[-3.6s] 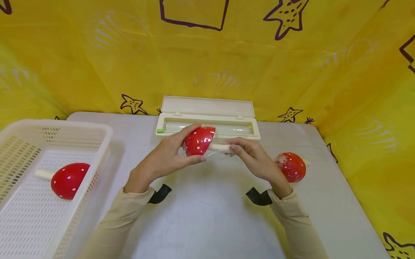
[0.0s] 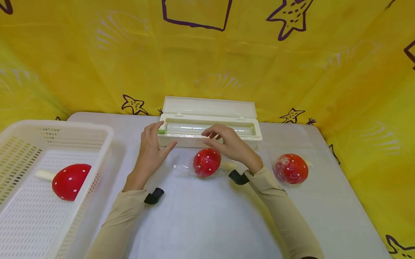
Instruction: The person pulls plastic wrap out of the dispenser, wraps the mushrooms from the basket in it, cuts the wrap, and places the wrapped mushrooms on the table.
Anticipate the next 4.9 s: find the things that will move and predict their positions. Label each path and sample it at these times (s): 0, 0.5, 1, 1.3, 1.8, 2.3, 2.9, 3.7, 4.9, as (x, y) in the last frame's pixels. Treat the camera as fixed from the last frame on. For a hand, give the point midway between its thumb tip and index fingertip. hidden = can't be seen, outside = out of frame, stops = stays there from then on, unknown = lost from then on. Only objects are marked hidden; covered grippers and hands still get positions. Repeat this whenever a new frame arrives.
green cutter slider: (161, 132) (161, 132) (161, 132) (161, 132) (161, 131) (165, 132) (173, 132) (181, 133) (200, 133)
right hand: (201, 140) (180, 135) (167, 130) (162, 129) (158, 131) (161, 133) (170, 133) (180, 133) (198, 135)

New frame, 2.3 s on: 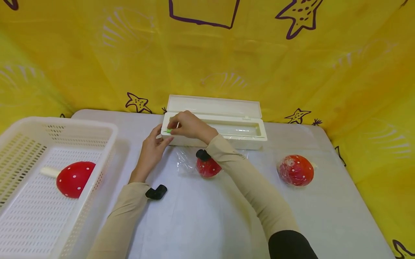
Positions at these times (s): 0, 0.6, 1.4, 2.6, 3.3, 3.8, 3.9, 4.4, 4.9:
green cutter slider: (169, 131) (177, 131) (186, 132) (204, 133) (214, 134) (223, 134) (225, 134) (236, 135) (246, 135)
right hand: (166, 132) (174, 132) (184, 133) (202, 135) (213, 135) (221, 136) (224, 136) (235, 137) (246, 137)

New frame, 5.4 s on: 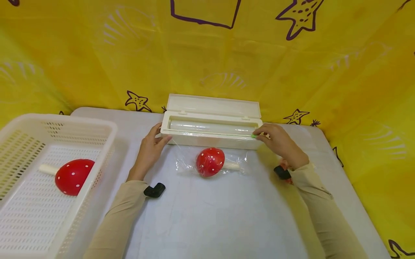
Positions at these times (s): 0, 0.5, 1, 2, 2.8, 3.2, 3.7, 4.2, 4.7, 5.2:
green cutter slider: (254, 136) (262, 136) hidden hidden (262, 137) stops
clear plastic wrap sheet: (211, 160) (211, 160) (211, 160) (211, 159) (213, 161) (216, 164) (216, 168) stops
left hand: (164, 129) (163, 129) (164, 130) (170, 138) (189, 147) (199, 154) (205, 168) (206, 170) (207, 169) (200, 169)
right hand: (254, 136) (261, 137) (255, 137) (246, 146) (240, 156) (239, 169) (230, 181) (223, 161) (227, 165) (222, 172)

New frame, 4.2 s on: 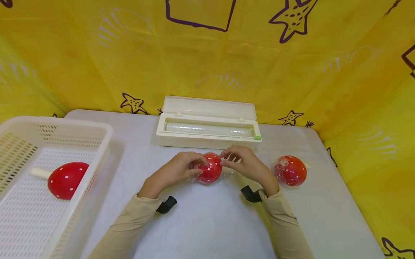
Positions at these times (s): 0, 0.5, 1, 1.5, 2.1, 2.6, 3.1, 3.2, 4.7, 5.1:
red spotted toy mushroom: (211, 168) (211, 169) (210, 169) (207, 167) (206, 171) (202, 168) (205, 168) (207, 169) (221, 169) (237, 168)
clear plastic wrap sheet: (212, 168) (211, 169) (210, 169) (207, 168) (207, 172) (204, 168) (206, 167) (208, 168) (221, 169) (236, 168)
left hand: (202, 172) (203, 171) (196, 170) (196, 170) (197, 177) (197, 166) (200, 165) (201, 160) (198, 153) (190, 148)
right hand: (219, 162) (223, 166) (218, 173) (214, 172) (215, 170) (216, 171) (219, 166) (219, 167) (233, 170) (249, 174)

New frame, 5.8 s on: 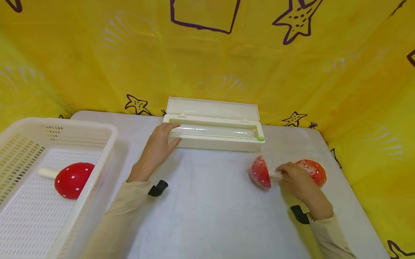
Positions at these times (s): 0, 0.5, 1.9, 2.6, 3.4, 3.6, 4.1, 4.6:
red spotted toy mushroom: (263, 173) (276, 169) stops
wrapped red-orange toy mushroom: (311, 173) (320, 170) (316, 166) stops
clear plastic wrap sheet: (262, 173) (275, 169) stops
left hand: (177, 132) (177, 132) (181, 134) (181, 131) (181, 125) (180, 124) (181, 121) (177, 123)
right hand: (277, 178) (288, 173) (238, 140) (239, 138) (241, 130) (242, 129) stops

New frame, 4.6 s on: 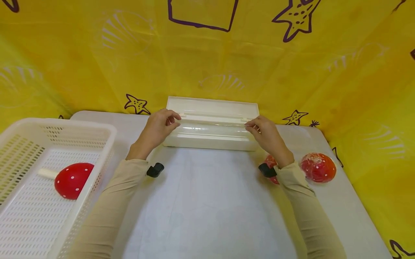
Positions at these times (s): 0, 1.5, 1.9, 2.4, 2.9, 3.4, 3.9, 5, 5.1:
clear plastic wrap sheet: (213, 126) (214, 123) (216, 118) (216, 115) (218, 112) (220, 110) (221, 126) (215, 170) (214, 173)
left hand: (176, 123) (174, 114) (173, 106) (170, 99) (169, 93) (165, 86) (160, 119) (158, 205) (159, 208)
right hand: (244, 127) (252, 121) (258, 114) (267, 109) (274, 104) (284, 101) (287, 125) (273, 195) (270, 198)

